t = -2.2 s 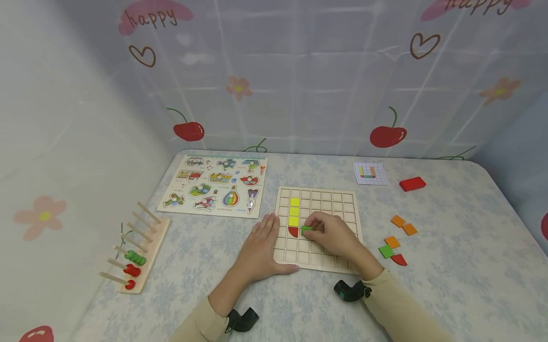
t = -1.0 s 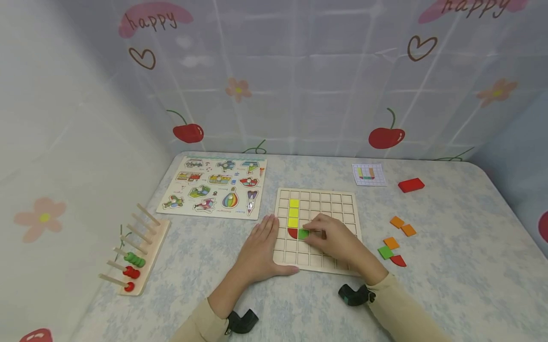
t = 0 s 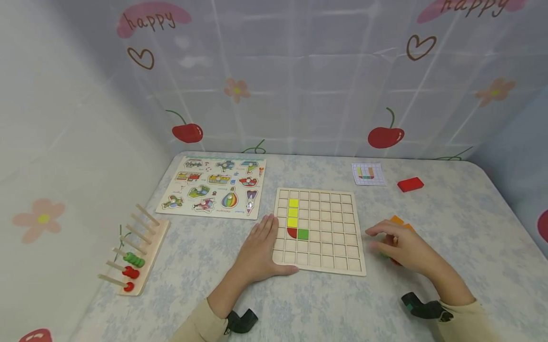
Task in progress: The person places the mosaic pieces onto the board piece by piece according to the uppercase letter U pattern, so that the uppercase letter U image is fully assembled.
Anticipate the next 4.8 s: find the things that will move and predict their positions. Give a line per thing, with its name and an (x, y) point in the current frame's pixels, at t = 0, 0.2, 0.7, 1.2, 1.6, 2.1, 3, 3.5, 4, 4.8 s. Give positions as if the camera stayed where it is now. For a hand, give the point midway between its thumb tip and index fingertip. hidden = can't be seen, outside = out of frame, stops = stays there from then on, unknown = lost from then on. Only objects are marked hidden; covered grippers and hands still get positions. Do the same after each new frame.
green square tile: (385, 252) (385, 252) (384, 252) (385, 251) (385, 251) (387, 249) (331, 233) (316, 231) stops
right hand: (369, 241) (378, 243) (383, 246) (382, 251) (382, 254) (384, 251) (330, 234) (313, 233) (313, 234) (314, 241)

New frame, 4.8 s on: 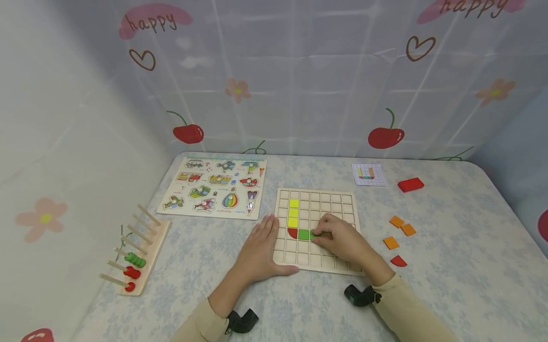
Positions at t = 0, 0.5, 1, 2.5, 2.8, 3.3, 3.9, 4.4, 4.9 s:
red quarter-circle tile: (398, 261) (398, 261) hidden (397, 261) (397, 260) (396, 259) (365, 243) (337, 233) (329, 233)
right hand: (314, 241) (328, 238) (369, 245) (399, 262) (397, 261) (394, 259) (365, 244) (337, 236) (327, 234)

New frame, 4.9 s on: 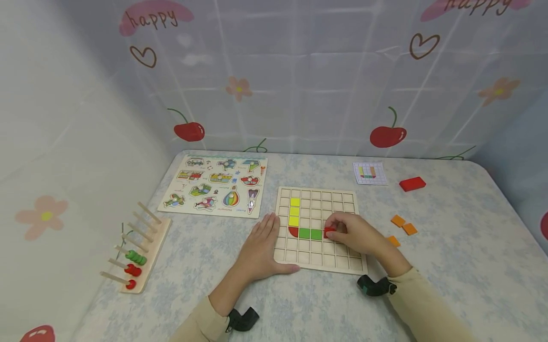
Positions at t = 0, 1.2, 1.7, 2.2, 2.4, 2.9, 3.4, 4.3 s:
right hand: (328, 233) (327, 237) (327, 237) (342, 229) (353, 231) (383, 235) (392, 238) (392, 242)

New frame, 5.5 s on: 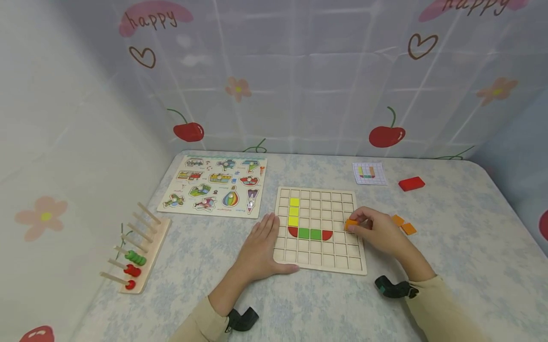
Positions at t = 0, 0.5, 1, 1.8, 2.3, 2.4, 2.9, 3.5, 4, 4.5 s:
orange square tile: (352, 223) (330, 220) (327, 224) stops
right hand: (352, 226) (329, 223) (327, 225) (342, 217) (373, 215) (379, 216) (397, 218) stops

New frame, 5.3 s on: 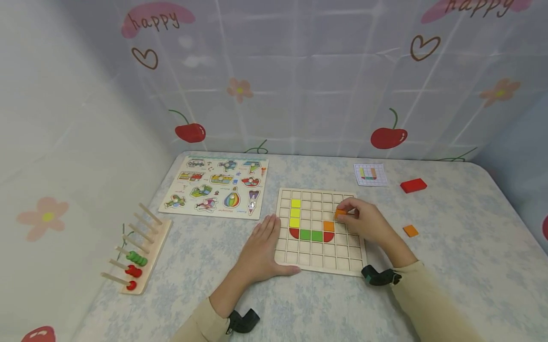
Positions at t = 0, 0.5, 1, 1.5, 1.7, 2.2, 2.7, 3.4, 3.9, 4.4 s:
orange square tile: (341, 213) (329, 214) stops
right hand: (341, 214) (328, 215) (327, 216) (335, 214) (344, 215) (378, 219) (403, 223) (409, 225) (409, 229) (409, 230)

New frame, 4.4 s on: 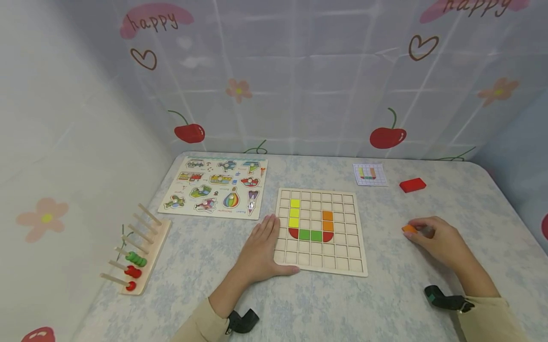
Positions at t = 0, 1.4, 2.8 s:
orange square tile: (409, 229) (333, 204) (327, 207)
right hand: (408, 230) (334, 204) (332, 206)

